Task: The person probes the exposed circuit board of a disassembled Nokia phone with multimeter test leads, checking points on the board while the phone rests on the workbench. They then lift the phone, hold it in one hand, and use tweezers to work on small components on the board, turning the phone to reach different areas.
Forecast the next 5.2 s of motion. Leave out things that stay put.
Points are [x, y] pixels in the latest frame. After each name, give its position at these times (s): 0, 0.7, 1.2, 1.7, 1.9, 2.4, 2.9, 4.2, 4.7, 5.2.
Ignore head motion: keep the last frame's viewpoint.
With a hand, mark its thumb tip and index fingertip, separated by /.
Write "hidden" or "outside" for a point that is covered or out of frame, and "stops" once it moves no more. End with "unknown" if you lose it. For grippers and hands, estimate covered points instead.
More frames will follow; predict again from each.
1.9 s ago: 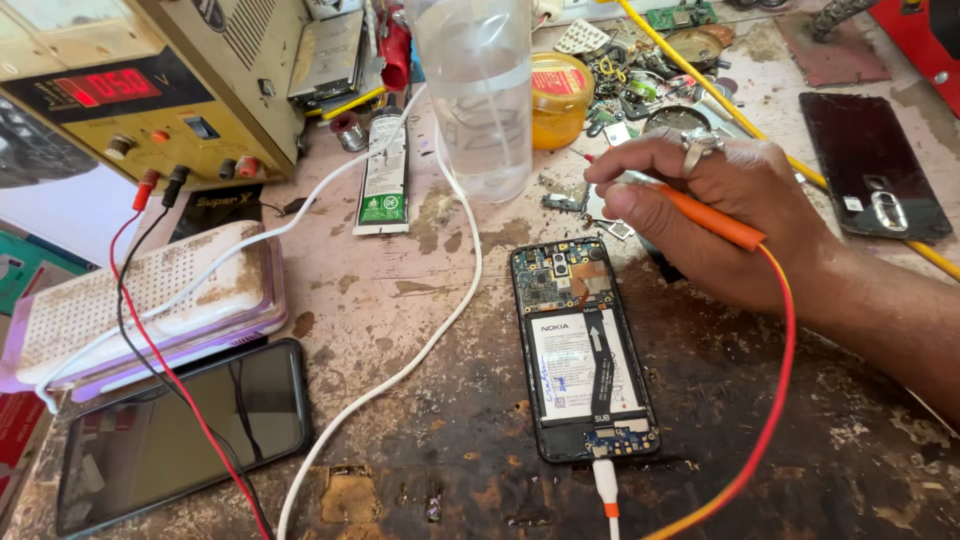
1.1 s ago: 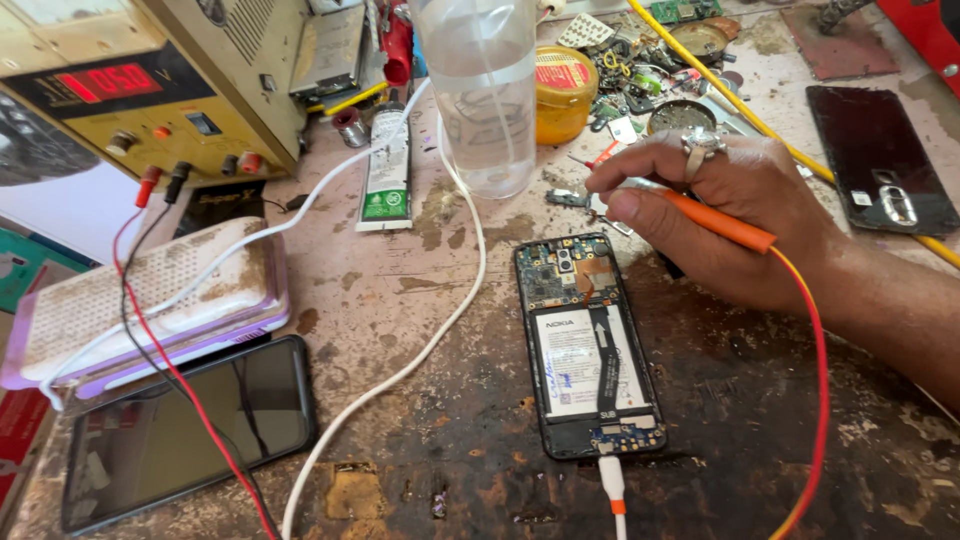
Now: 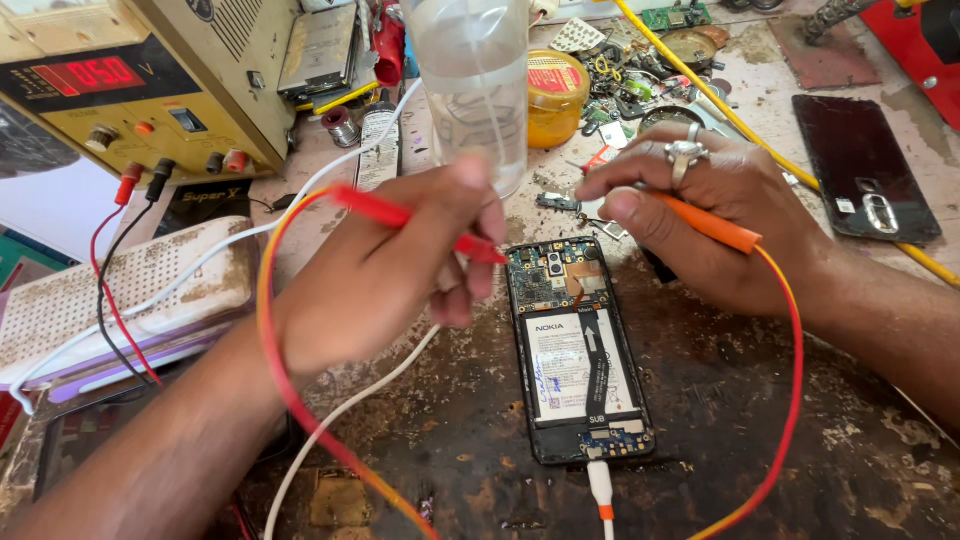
orange test probe with LED tip: [690, 214] [709, 220] [721, 231] [716, 260] [720, 247] [719, 226] [689, 236] [693, 226] [680, 230] [680, 242]
red test probe: [420, 224] [455, 188] [478, 217] [479, 210] [480, 210] [484, 208] [488, 203] [488, 194] [494, 194] [499, 193]
left hand: [473, 177]/[493, 245] [502, 235]/[502, 232] [529, 259]/[516, 251] [532, 252]/[519, 251] [532, 253]/[516, 249] [532, 252]/[516, 247] [535, 248]/[519, 247] [538, 241]/[521, 243] [539, 241]/[523, 240] [542, 241]/[528, 239]
right hand: [619, 209]/[599, 192] [627, 244]/[614, 243] [638, 265]/[634, 267] [635, 280]/[618, 271] [637, 273]/[628, 262] [635, 271]/[622, 265] [625, 288]/[611, 266] [624, 272]/[611, 261] [617, 278]/[600, 262] [634, 288]/[614, 274]

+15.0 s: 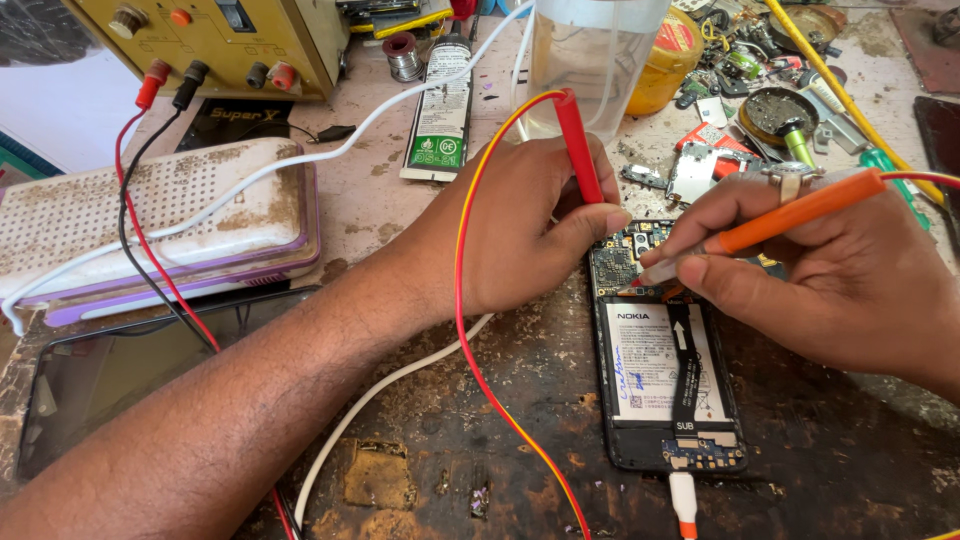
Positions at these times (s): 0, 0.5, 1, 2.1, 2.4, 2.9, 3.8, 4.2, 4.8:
orange test probe with LED tip: [762, 228] [759, 229] [868, 185] [749, 195] [748, 179] [757, 162] [667, 160] [676, 156] [677, 156]
red test probe: [581, 152] [580, 152] [591, 159] [616, 164] [614, 162] [604, 157] [587, 150] stops
left hand: [621, 222]/[597, 213] [622, 223]/[600, 211] [628, 223]/[608, 209] [643, 224]/[621, 209] [641, 222]/[620, 207] [633, 219]/[614, 202] [612, 209]/[600, 192] stops
right hand: [691, 271]/[677, 262] [699, 274]/[686, 265] [812, 220]/[774, 185] [700, 244]/[681, 232] [700, 220]/[670, 223] [708, 208]/[705, 189] [626, 236]/[630, 196] [634, 234]/[635, 187] [632, 237]/[661, 207]

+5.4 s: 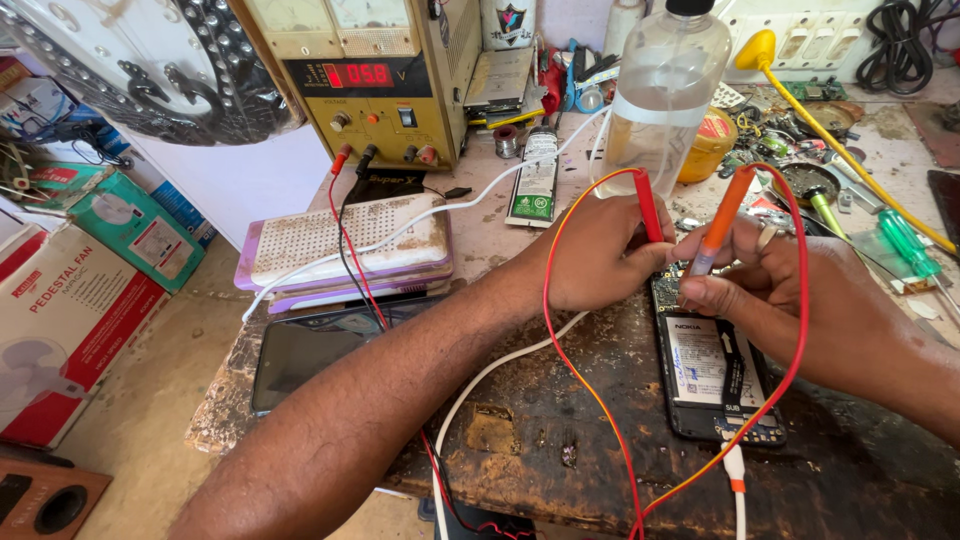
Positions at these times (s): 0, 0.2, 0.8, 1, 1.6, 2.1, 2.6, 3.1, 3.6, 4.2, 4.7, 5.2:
right hand: [693, 295]/[748, 334] [694, 294]/[713, 293] [705, 310]/[711, 307] [706, 309]/[709, 302] [696, 302]/[703, 292] [695, 305]/[704, 288] [699, 307]/[709, 307] [703, 305]/[714, 300] [699, 305]/[705, 301] [703, 308]/[710, 305] [701, 304]/[701, 285] [692, 297]/[695, 262]

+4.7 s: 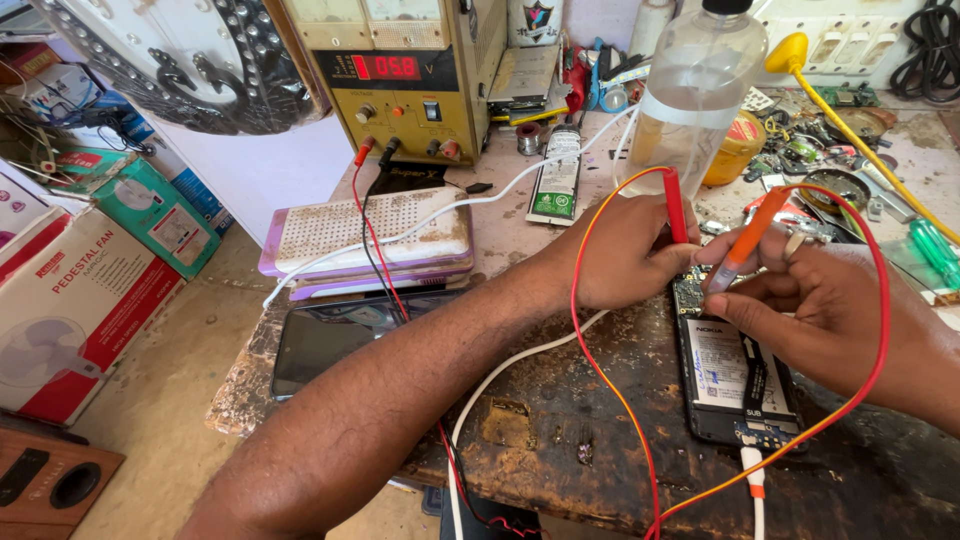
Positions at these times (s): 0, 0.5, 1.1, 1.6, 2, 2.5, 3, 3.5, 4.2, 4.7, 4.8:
orange test probe with LED tip: [747, 240] [749, 232] [764, 224] [762, 226] [765, 223] [755, 229] [753, 233] stops
right hand: [719, 309]/[718, 291] [710, 301]/[714, 266] [731, 293]/[727, 262] [717, 289]/[725, 259] [729, 288]/[723, 258] [716, 297]/[720, 257] [714, 295]/[709, 275] [723, 300]/[712, 274] [716, 297]/[704, 269] stops

